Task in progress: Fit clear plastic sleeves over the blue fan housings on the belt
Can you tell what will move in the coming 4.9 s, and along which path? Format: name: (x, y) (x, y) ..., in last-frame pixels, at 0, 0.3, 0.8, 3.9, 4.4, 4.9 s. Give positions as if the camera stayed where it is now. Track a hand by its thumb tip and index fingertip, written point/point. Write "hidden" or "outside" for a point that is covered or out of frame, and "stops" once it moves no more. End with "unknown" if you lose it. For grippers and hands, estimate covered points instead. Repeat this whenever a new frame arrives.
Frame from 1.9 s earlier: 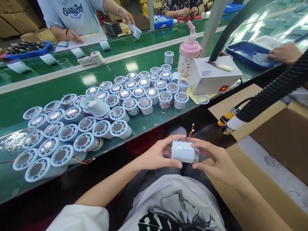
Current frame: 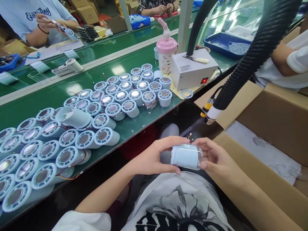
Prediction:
blue fan housing: (185, 157) (183, 158) (183, 160) (57, 138) stops
blue fan housing: (107, 137) (107, 137) (107, 137) (113, 140) (141, 158) (168, 152)
clear plastic sleeve: hidden hidden hidden (180, 162) (172, 159) (181, 152)
left hand: (180, 178)/(191, 143) (178, 180)/(189, 145) (179, 180)/(189, 150) (123, 139)/(107, 141) (139, 156)/(144, 145) (177, 162)/(175, 145)
right hand: (198, 165)/(193, 147) (197, 152)/(190, 151) (195, 142)/(186, 167) (185, 155)/(178, 160) (174, 165)/(165, 152) (179, 158)/(182, 161)

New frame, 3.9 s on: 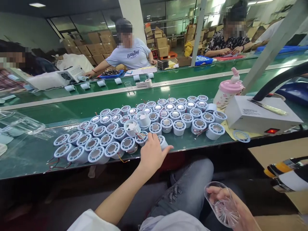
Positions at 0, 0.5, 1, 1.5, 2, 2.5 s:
blue fan housing: (162, 142) (185, 172) (215, 184) (224, 188) (226, 193) (230, 196)
clear plastic sleeve: (222, 205) (213, 193) (228, 193) (230, 195) (232, 199) (236, 203)
left hand: (170, 146)/(157, 141) (184, 170)/(186, 162) (223, 202)/(223, 181) (219, 207)/(228, 181) (222, 215)/(232, 180) (219, 218)/(235, 184)
right hand: (234, 201)/(220, 200) (213, 202)/(206, 181) (225, 199)/(226, 205) (244, 189)/(244, 200) (234, 216)/(233, 195) (242, 215)/(236, 192)

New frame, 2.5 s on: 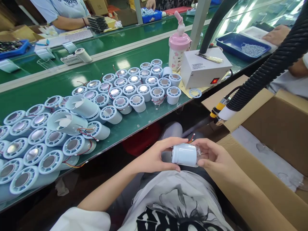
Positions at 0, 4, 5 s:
blue fan housing: (138, 103) (159, 127) (175, 152)
clear plastic sleeve: hidden (197, 158) (187, 141)
left hand: (182, 174)/(189, 141) (156, 129)/(155, 120) (180, 149)/(182, 145)
right hand: (196, 161)/(191, 146) (199, 169)/(190, 152) (191, 147)/(185, 148)

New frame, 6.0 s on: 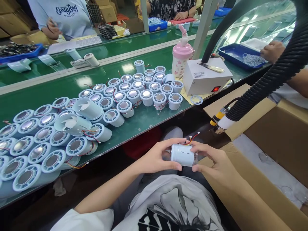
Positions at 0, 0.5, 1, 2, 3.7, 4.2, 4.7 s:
blue fan housing: (160, 100) (160, 100) (160, 100) (160, 100) (160, 100) (157, 106) (159, 131)
clear plastic sleeve: (190, 155) (191, 159) (193, 161) (193, 158) hidden hidden hidden
left hand: (184, 173)/(188, 142) (182, 180)/(189, 144) (183, 183)/(191, 147) (185, 174)/(187, 144) (156, 80)/(145, 83) (158, 110)/(160, 103) (156, 118)/(162, 126)
right hand: (191, 167)/(191, 153) (194, 164)/(191, 149) (196, 150)/(191, 151) (197, 166)/(195, 153) unknown

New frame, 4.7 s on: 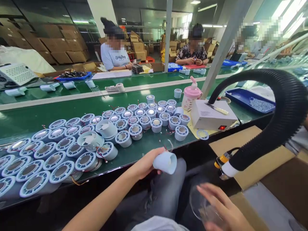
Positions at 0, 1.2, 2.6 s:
blue fan housing: (165, 162) (186, 188) (190, 200)
clear plastic sleeve: (205, 205) (194, 191) (198, 204)
left hand: (164, 147)/(168, 156) (188, 206)/(191, 175) (183, 228)/(198, 186)
right hand: (202, 214)/(193, 189) (195, 205)/(192, 188) (203, 188)/(197, 194)

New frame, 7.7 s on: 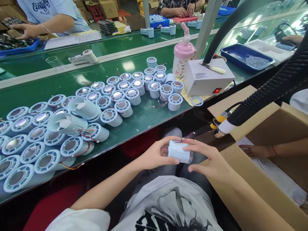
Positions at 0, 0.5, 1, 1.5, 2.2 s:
blue fan housing: (179, 151) (183, 158) (184, 160) stops
clear plastic sleeve: (186, 153) (191, 159) (192, 162) stops
left hand: (180, 165)/(182, 141) (182, 178)/(189, 144) (180, 180)/(191, 148) (181, 180)/(193, 150) (184, 177)/(187, 146)
right hand: (188, 167)/(184, 150) (193, 169)/(190, 151) (196, 158)/(191, 150) (197, 147)/(190, 164) (194, 175)/(192, 162)

